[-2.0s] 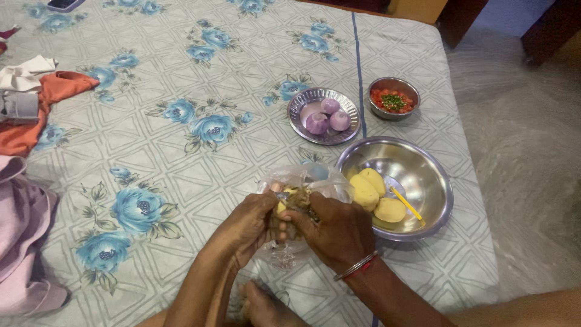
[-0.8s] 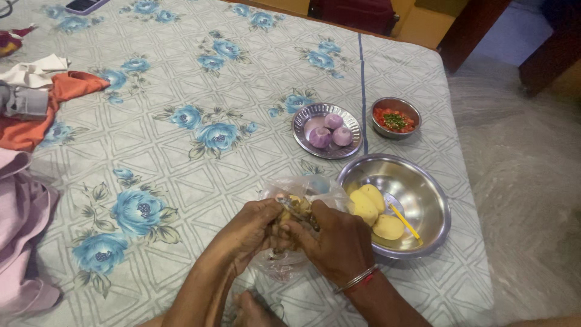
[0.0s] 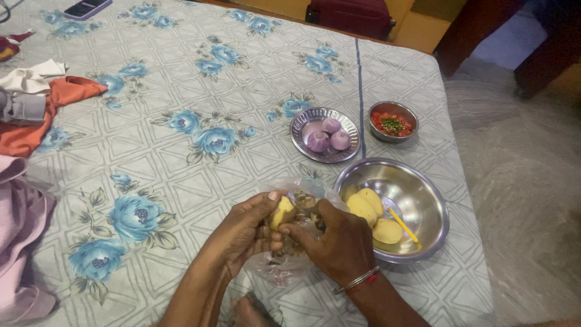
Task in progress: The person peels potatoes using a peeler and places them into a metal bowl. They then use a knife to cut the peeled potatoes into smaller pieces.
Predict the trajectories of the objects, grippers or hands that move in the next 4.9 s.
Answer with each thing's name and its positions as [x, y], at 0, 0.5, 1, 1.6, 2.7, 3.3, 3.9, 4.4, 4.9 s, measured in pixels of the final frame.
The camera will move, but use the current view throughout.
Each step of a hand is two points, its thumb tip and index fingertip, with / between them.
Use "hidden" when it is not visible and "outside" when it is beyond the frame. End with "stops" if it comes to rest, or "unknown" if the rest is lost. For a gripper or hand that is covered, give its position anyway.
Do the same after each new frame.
partly peeled potato: [283, 213] [278, 219] [281, 216] [284, 222] [278, 225] [280, 220] [282, 221] [285, 220] [287, 226]
metal peeler with blue handle: [311, 213] [294, 217] [296, 219] [297, 225] [297, 221] [287, 233] [288, 232] [311, 215] [308, 219]
left hand: [273, 194]/[288, 204] [275, 191]/[293, 211] [276, 193]/[288, 213] [278, 202]/[288, 217] [277, 198]/[283, 230] [280, 198]/[283, 231] [280, 199]/[282, 232] [275, 201]/[290, 209] [283, 204]/[298, 215]
right hand: [284, 229]/[315, 216] [276, 234]/[308, 225] [280, 233]/[300, 221] [282, 239]/[307, 226] [284, 240]/[304, 218] [281, 244]/[303, 233] [285, 243]/[304, 227] [289, 234]/[310, 224] [283, 242]/[312, 227]

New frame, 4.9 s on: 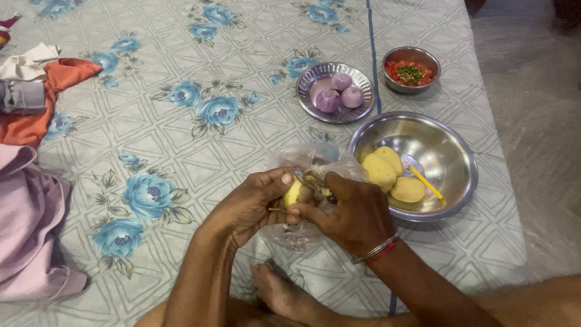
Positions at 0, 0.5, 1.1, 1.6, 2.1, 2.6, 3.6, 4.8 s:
partly peeled potato: [297, 194] [293, 190] [295, 190] [295, 188] [300, 189] [295, 188] [297, 181] [294, 185]
metal peeler with blue handle: [318, 185] [308, 191] [309, 184] [318, 186] [325, 182] [317, 184] [302, 202] [321, 189]
left hand: [290, 172]/[307, 182] [286, 170]/[303, 178] [288, 171]/[304, 178] [285, 168]/[303, 175] [288, 169]/[305, 173] [287, 167]/[305, 178] [288, 167]/[303, 176] [284, 172]/[301, 166]
right hand: [293, 210]/[324, 194] [291, 206]/[317, 192] [292, 206]/[312, 179] [296, 209]/[324, 187] [294, 215]/[323, 188] [293, 205]/[317, 183] [293, 210]/[304, 199] [295, 203]/[315, 181]

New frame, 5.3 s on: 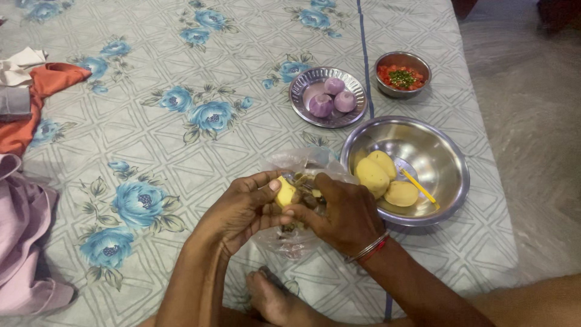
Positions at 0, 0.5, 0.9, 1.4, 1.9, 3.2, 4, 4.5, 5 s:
partly peeled potato: [287, 193] [284, 186] [288, 190] [284, 185] [285, 185] [267, 182] hidden hidden hidden
metal peeler with blue handle: [308, 192] [301, 205] [314, 192] [301, 203] [297, 205] [315, 188] hidden hidden hidden
left hand: [280, 180]/[291, 178] [272, 178]/[286, 176] [276, 179]/[293, 173] [272, 177]/[285, 175] [278, 179]/[287, 177] [254, 170]/[276, 169] unknown
right hand: [288, 209]/[315, 192] [287, 215]/[304, 206] [286, 214]/[309, 187] [291, 211]/[304, 195] [287, 209]/[304, 196] [318, 195]/[334, 194] unknown

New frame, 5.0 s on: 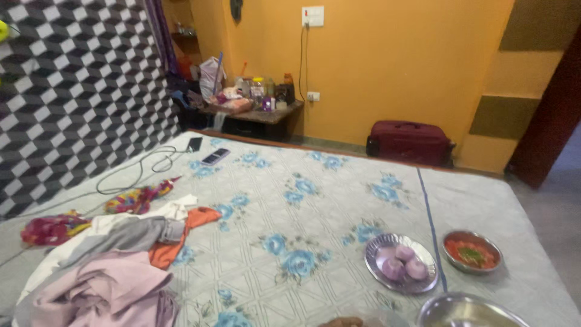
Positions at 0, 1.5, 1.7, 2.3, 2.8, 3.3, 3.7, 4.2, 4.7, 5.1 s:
left hand: [316, 300]/[329, 310] outside outside outside outside outside outside outside outside outside
right hand: [356, 326]/[373, 315] outside outside outside outside outside outside outside outside outside

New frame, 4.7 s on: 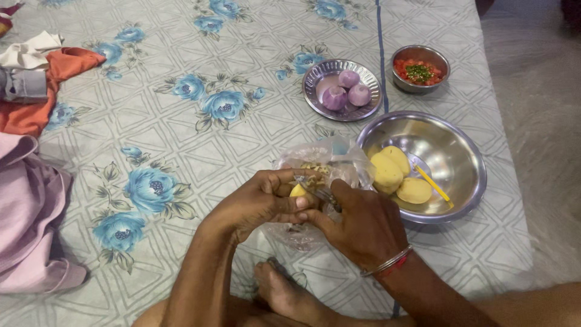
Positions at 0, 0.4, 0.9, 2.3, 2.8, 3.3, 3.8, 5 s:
partly peeled potato: [301, 195] [306, 197] [305, 187] [306, 199] [304, 197] [301, 189] [277, 202] [277, 190]
metal peeler with blue handle: [321, 193] [334, 192] [318, 196] [325, 190] [325, 195] [318, 196] [321, 185] [328, 188]
left hand: [308, 200]/[317, 181] [308, 213]/[318, 184] [308, 199]/[315, 173] [299, 203]/[316, 187] [300, 205]/[313, 185] [299, 199]/[310, 175] [291, 172]/[294, 181] [296, 198]/[298, 194]
right hand: [305, 218]/[335, 204] [307, 220]/[336, 194] [309, 211]/[330, 201] [303, 220]/[334, 203] [302, 217]/[333, 204] [303, 208]/[327, 206] [331, 198]/[341, 195] [330, 201]/[336, 193]

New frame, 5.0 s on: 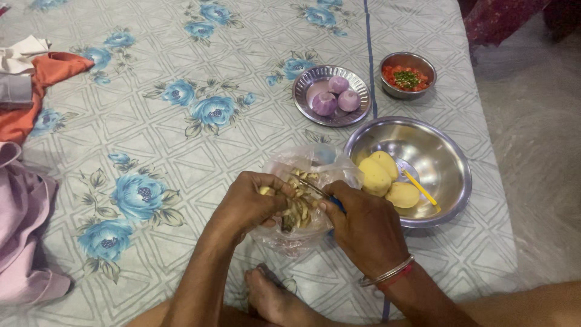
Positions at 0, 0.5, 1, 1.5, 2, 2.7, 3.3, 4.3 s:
partly peeled potato: [269, 193] [282, 190] [306, 193] [306, 190] [302, 196] [304, 197] [299, 202] [300, 193]
metal peeler with blue handle: [320, 192] [326, 190] [326, 181] [328, 182] [321, 186] [323, 192] [321, 196] [314, 199]
left hand: [288, 201]/[291, 197] [270, 165]/[298, 168] [299, 162]/[321, 184] [294, 170]/[317, 175] [296, 171]/[313, 186] [295, 178]/[317, 180] [294, 179]/[309, 186] [297, 174]/[313, 185]
right hand: [322, 204]/[328, 196] [304, 218]/[333, 209] [299, 212]/[335, 202] [299, 213]/[334, 201] [297, 210]/[329, 201] [297, 217]/[327, 205] [297, 214]/[329, 206] [296, 212]/[321, 198]

